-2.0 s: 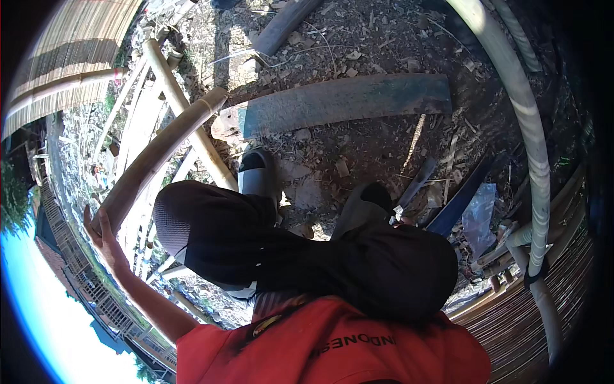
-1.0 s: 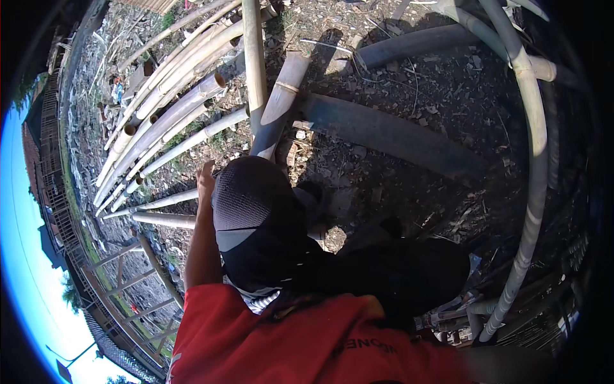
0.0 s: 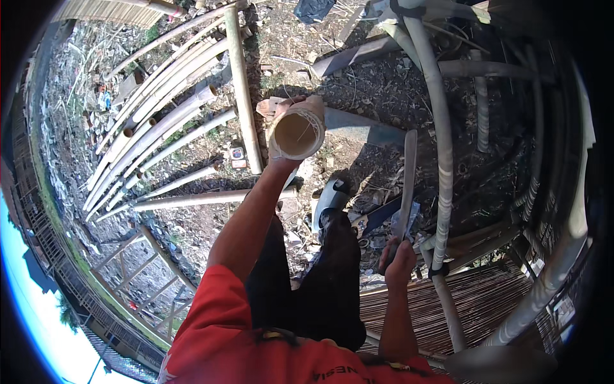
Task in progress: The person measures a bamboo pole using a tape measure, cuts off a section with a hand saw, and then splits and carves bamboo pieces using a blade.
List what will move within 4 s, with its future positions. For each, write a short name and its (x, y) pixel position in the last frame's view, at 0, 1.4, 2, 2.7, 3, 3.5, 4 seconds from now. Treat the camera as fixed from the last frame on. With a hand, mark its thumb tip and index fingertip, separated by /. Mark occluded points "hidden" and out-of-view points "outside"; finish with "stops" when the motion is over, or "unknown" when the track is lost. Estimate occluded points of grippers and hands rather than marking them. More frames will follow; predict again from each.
thick brownish bamboo section, split down to one half: (298, 130) (312, 125) (332, 135) (333, 136) (341, 136) (339, 94) (325, 122)
machete with black handle: (407, 197) (318, 116) (331, 126) (343, 148) (349, 146) (365, 64) (369, 94)
left hand: (321, 128)/(302, 100) (286, 146)/(273, 125) (282, 72)/(289, 60) (335, 103)/(319, 99) (332, 116)/(303, 106) (338, 29)/(313, 23) (334, 52)/(307, 47)
right hand: (407, 238)/(388, 243) (335, 164)/(333, 181) (358, 174)/(359, 189) (363, 165)/(374, 175) (370, 161)/(383, 169) (422, 84)/(418, 92) (418, 108)/(418, 114)

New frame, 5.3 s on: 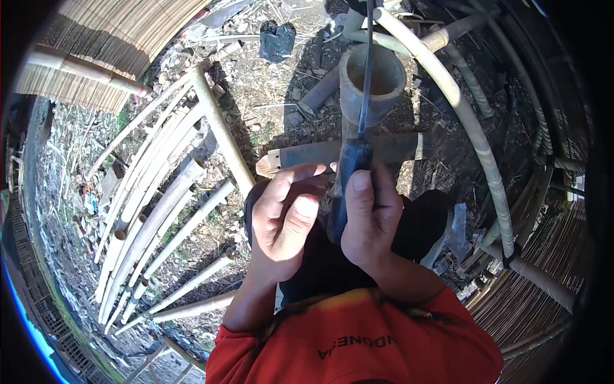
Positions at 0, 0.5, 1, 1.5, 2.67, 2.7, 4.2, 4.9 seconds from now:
thick brownish bamboo section, split down to one half: (363, 106) (350, 132) (352, 122) (348, 122) (340, 125) (334, 127) (233, 139) (233, 139)
machete with black handle: (365, 110) (332, 139) (363, 107) (350, 105) (330, 99) (312, 104) hidden (188, 119)
short thick pale bamboo piece: (112, 259) (112, 259) (112, 259) (112, 259) (112, 259) (112, 259) (112, 259) (126, 215)
left hand: (317, 197)/(319, 164) (358, 233)/(331, 175) (215, 215)/(219, 213) (226, 220)/(230, 220) (223, 237)/(224, 237) (220, 243)/(221, 244) (236, 294)/(220, 310) (239, 295)/(222, 311)
right hand: (361, 178)/(340, 168) (395, 145)/(379, 127) (389, 121)/(394, 137) (391, 125)/(396, 143) (380, 108)/(366, 133) (367, 107)/(352, 138) (128, 216)/(121, 205) (132, 230)/(118, 216)

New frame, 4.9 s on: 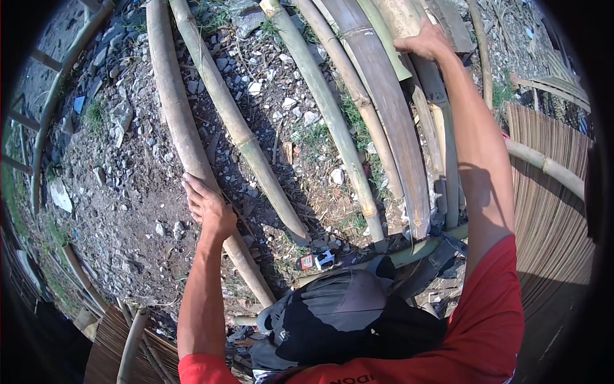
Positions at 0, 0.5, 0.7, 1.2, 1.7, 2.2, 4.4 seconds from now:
thick brownish bamboo section, split down to one half: (425, 269) (425, 269) (425, 269) (425, 269) (408, 295) (407, 356) outside
machete with black handle: (449, 240) (449, 240) (449, 240) (449, 240) (455, 252) (465, 357) outside
short thick pale bamboo piece: (405, 21) (466, 276) (439, 317) (323, 337) (293, 327) (311, 334) outside
left hand: (223, 212)/(185, 175) (216, 180)/(177, 155) (199, 146)/(182, 140) (428, 226)/(443, 211) (436, 262)/(439, 252) (439, 367)/(448, 362) outside
right hand: (397, 40)/(425, 23) (441, 302)/(470, 275) (407, 351)/(436, 342) (306, 350)/(313, 355) (269, 326)/(281, 335) (292, 327)/(294, 332) outside

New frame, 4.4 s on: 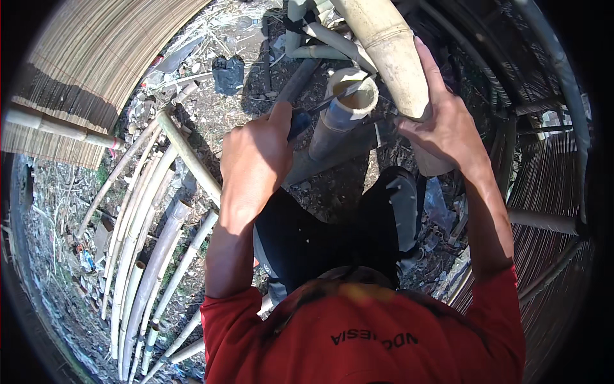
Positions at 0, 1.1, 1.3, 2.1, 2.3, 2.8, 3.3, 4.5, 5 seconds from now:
thick brownish bamboo section, split down to one half: (338, 120) (332, 118) (339, 120) (357, 119) (340, 115) (348, 110) (340, 129) (348, 113) (393, 134)
machete with black handle: (326, 102) (296, 117) (305, 115) (350, 100) (323, 109) (341, 106) (342, 121) (350, 135) (335, 164)
short thick pale bamboo piece: (398, 67) (527, 144) (541, 159) (441, 84) (455, 74) (424, 93) hidden (388, 196) (388, 196)
left hand: (285, 136)/(285, 120) (242, 151)/(249, 127) (250, 149)/(256, 123) (290, 126)/(297, 106) (272, 137)/(279, 115) (322, 157)/(309, 152) (373, 182)/(354, 168) (369, 109)/(382, 95) (340, 129)/(348, 114)

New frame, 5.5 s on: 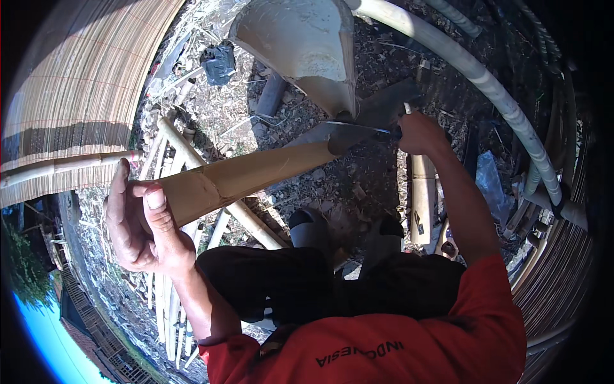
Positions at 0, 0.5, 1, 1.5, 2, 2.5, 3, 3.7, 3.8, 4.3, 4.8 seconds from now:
thick brownish bamboo section, split down to one half: (240, 178) (226, 177) (272, 205) (269, 211) (274, 193) (296, 215) (310, 227) (302, 226) (296, 221) (247, 189) (279, 204)
split bamboo half: (307, 53) (342, 82) stops
machete with black handle: (363, 128) (386, 120) (268, 214) (291, 197) (338, 152) (298, 185) (307, 197) (325, 177) (340, 150) (364, 149) (370, 160)
left hand: (153, 191)/(116, 166) (101, 209)/(82, 166) (141, 272)/(186, 267) (151, 285)/(185, 286) (143, 280)/(140, 252) (242, 347)/(246, 339) outside/(287, 368) (242, 372)/(245, 359) (234, 362)/(236, 356) (115, 244)/(141, 251) (194, 218)/(188, 228)
right hand: (407, 144)/(406, 135) (407, 160)/(418, 160) (343, 240)/(357, 233) (342, 221)/(358, 225) (365, 171)/(373, 182) (358, 201)/(371, 209) (363, 209)/(381, 219) (363, 197)/(370, 206) (365, 173)/(376, 186) (382, 168)/(381, 174) (387, 182)/(386, 189)

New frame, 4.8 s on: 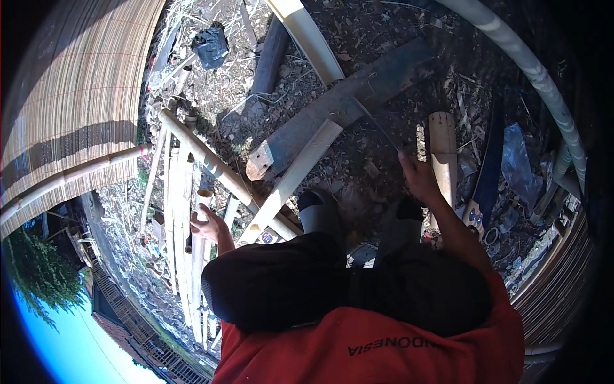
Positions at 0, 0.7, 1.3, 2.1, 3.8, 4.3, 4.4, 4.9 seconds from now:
thick brownish bamboo section, split down to one half: (288, 184) (324, 155) (204, 166) (189, 137) (215, 173) (211, 181) (222, 179) (239, 208)
machete with black handle: (381, 131) (378, 129) (365, 110) (304, 137) (285, 167) (336, 140) (358, 117) (262, 165)
left hand: (199, 207)/(196, 217) (319, 186)/(305, 152) (173, 172)/(132, 175) (72, 191)/(52, 157) (87, 249)/(78, 229) (90, 259)/(86, 245) (102, 282)/(101, 243) (160, 378)/(172, 318)
right hand: (401, 156)/(402, 163) (399, 157)/(402, 168) (388, 139)/(391, 160) (343, 163)/(356, 176) (334, 168)/(354, 172) (366, 155)/(376, 161) (371, 149)/(382, 159) (308, 193)/(335, 200)

